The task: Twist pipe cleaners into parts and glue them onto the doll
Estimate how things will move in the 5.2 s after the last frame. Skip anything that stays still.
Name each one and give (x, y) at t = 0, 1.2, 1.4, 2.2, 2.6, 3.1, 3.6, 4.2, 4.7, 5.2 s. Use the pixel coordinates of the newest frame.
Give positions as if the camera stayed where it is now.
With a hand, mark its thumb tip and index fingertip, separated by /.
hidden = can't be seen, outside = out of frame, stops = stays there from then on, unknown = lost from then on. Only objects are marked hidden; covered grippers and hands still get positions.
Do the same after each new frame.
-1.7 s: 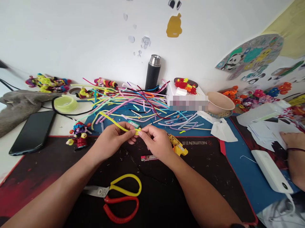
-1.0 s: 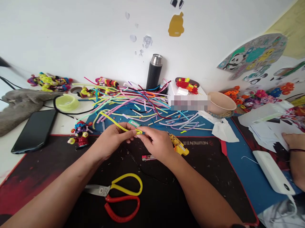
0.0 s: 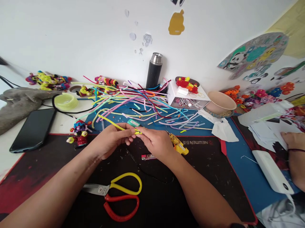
left hand: (140, 133)/(135, 134) (144, 133)/(139, 132) (145, 136)/(138, 133) (143, 134)/(136, 134) (142, 134)/(137, 132) (142, 141)/(135, 136) (141, 143)/(134, 138) (144, 137)/(138, 132) stops
right hand: (137, 134)/(133, 128) (140, 132)/(135, 131) (140, 133)/(134, 131) (139, 132)/(136, 131) (140, 131)/(136, 132) (139, 134)/(134, 137) (138, 136)/(136, 141) (142, 130)/(141, 132) stops

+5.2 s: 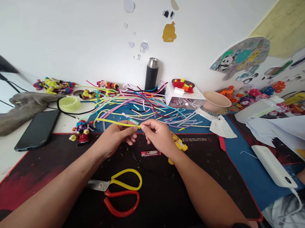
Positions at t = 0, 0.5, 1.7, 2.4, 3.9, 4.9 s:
yellow pipe cleaner: (119, 124) (123, 117) (122, 114) (121, 119) (118, 119) (117, 123)
left hand: (143, 129)/(137, 134) (142, 128)/(136, 128) (136, 122)/(130, 125) (144, 131)/(138, 133) (145, 129)/(138, 127) (144, 130)/(138, 129)
right hand: (140, 125)/(139, 128) (141, 126)/(140, 128) (141, 124)/(137, 121) (140, 127)/(137, 129) (140, 128)/(137, 132) (140, 127)/(138, 132)

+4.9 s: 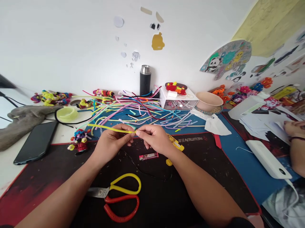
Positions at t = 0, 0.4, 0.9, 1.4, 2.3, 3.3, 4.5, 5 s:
yellow pipe cleaner: (113, 129) (116, 131) (117, 130) (119, 131) (119, 131) (118, 127) (125, 120) (127, 119)
left hand: (139, 134)/(134, 134) (133, 144)/(129, 142) (132, 139)/(131, 139) (131, 141)/(130, 140) (138, 142)/(136, 136) (136, 134)/(134, 137) (136, 132)/(130, 137) (132, 128)/(129, 133)
right hand: (135, 132)/(135, 137) (132, 140)/(133, 145) (133, 136)/(135, 140) (132, 139)/(134, 142) (136, 130)/(137, 133) (137, 129)/(137, 131) (137, 132)/(135, 134) (138, 133)/(135, 134)

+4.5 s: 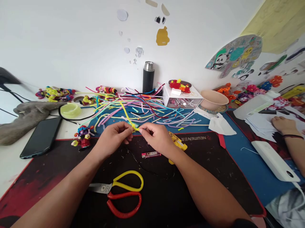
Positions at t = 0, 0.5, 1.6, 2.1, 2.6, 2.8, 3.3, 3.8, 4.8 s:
yellow pipe cleaner: (128, 117) (130, 116) (130, 119) (130, 119) (131, 118) (132, 117) (132, 118) (130, 118) (123, 122)
left hand: (140, 130)/(133, 135) (135, 125)/(131, 131) (140, 137)/(137, 133) (142, 138)/(136, 131) (143, 137)/(135, 129) (143, 136)/(135, 127) (142, 136)/(135, 128) (142, 138)/(137, 133) (138, 129)/(135, 126)

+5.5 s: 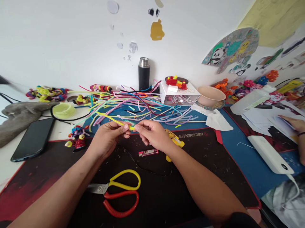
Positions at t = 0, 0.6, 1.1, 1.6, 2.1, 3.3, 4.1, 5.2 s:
yellow pipe cleaner: (117, 122) (117, 122) (116, 122) (117, 121) (117, 121) (130, 135) (132, 130) (132, 130)
left hand: (133, 126)/(129, 126) (133, 127)/(130, 125) (135, 129)/(131, 126) (136, 130)/(132, 128) (132, 126)/(131, 127) (135, 135)/(131, 136) (139, 135)/(134, 132) (137, 130)/(132, 130)
right hand: (131, 126)/(137, 133) (132, 125)/(136, 131) (132, 125)/(135, 128) (132, 126)/(137, 131) (132, 125)/(137, 132) (134, 130)/(130, 129) (136, 129)/(135, 131) (135, 129)/(135, 133)

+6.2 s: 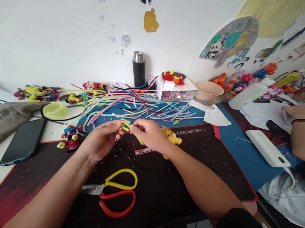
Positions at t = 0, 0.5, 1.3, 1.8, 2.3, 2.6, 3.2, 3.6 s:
yellow pipe cleaner: (128, 127) (127, 126) (126, 133) (127, 134) (130, 138) (132, 140) (132, 130) (131, 136)
left hand: (125, 124)/(122, 125) (128, 124)/(123, 124) (123, 121)/(122, 122) (127, 123)/(125, 124) (132, 128)/(128, 127) (131, 127)/(127, 131) (129, 130)/(124, 135) (130, 127)/(127, 130)
right hand: (130, 127)/(132, 134) (130, 128)/(132, 135) (122, 132)/(130, 138) (121, 129)/(128, 133) (126, 132)/(131, 136) (127, 133)/(133, 137) (128, 130)/(134, 134) (123, 131)/(128, 136)

